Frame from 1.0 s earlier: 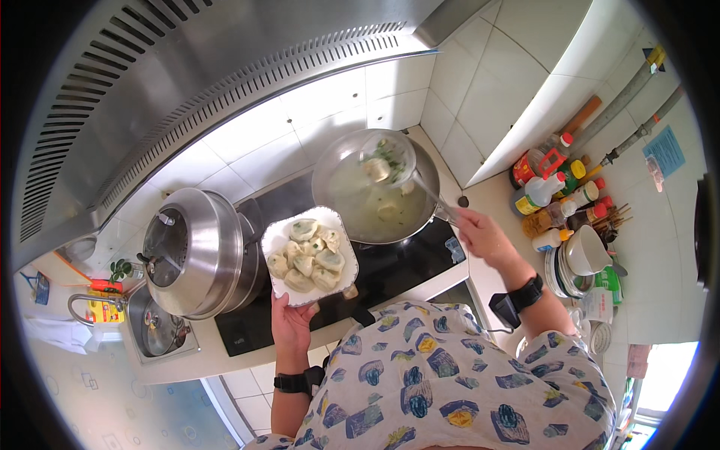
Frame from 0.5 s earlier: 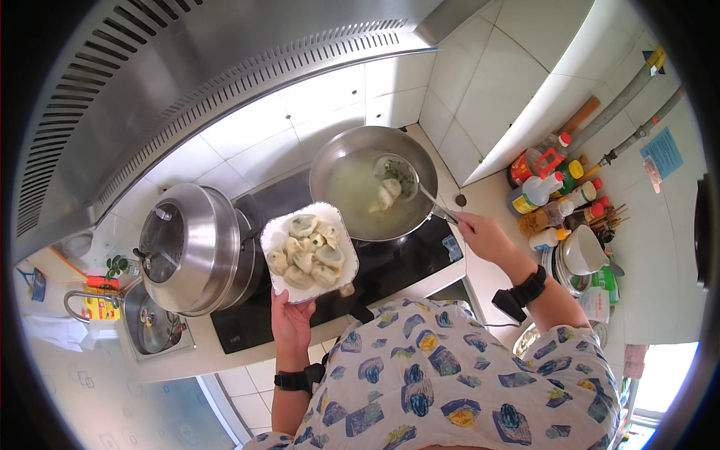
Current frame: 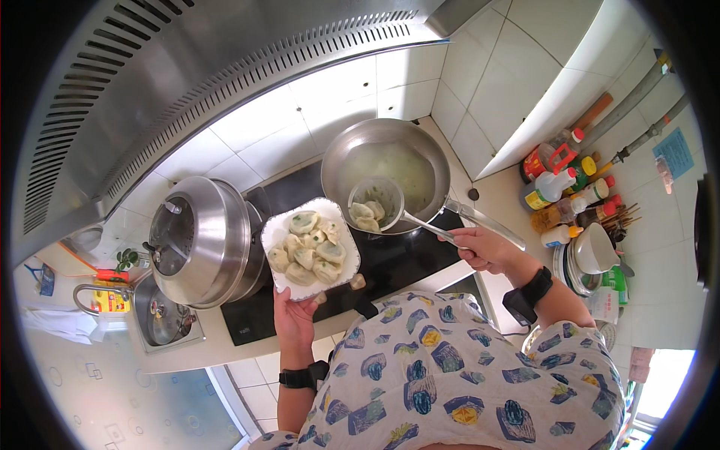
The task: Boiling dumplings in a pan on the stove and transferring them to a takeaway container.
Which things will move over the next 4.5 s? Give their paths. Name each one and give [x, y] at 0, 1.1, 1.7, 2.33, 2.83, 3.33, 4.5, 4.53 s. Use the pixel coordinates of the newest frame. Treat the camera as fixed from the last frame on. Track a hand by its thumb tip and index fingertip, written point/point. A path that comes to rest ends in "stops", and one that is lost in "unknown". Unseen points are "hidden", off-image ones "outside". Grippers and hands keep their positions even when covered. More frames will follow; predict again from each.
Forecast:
white square container of dumplings: [311, 249] [326, 228] [336, 214] [358, 192] [358, 198] [355, 207] [435, 240] [446, 244]
metal mesh skimmer: [377, 204] [408, 166] [397, 148] [358, 157] [383, 137] [407, 130] [421, 188] [421, 188]
small bunch of boiled dumplings: [366, 215] [398, 172] [391, 156] [360, 174] [366, 180] [364, 190] [459, 226] [471, 231]
left hand: [284, 287]/[291, 271] [300, 267]/[303, 250] [310, 249]/[313, 231] [325, 220]/[331, 200] [325, 226]/[332, 207] [317, 234]/[330, 219] [385, 257]/[396, 249] [398, 260]/[409, 253]
right hand: [456, 241]/[443, 240] [475, 236]/[461, 230] [479, 235]/[462, 224] [475, 256]/[462, 227] [477, 250]/[472, 222] [482, 248]/[467, 232] [470, 288]/[458, 292] [483, 301]/[472, 306]

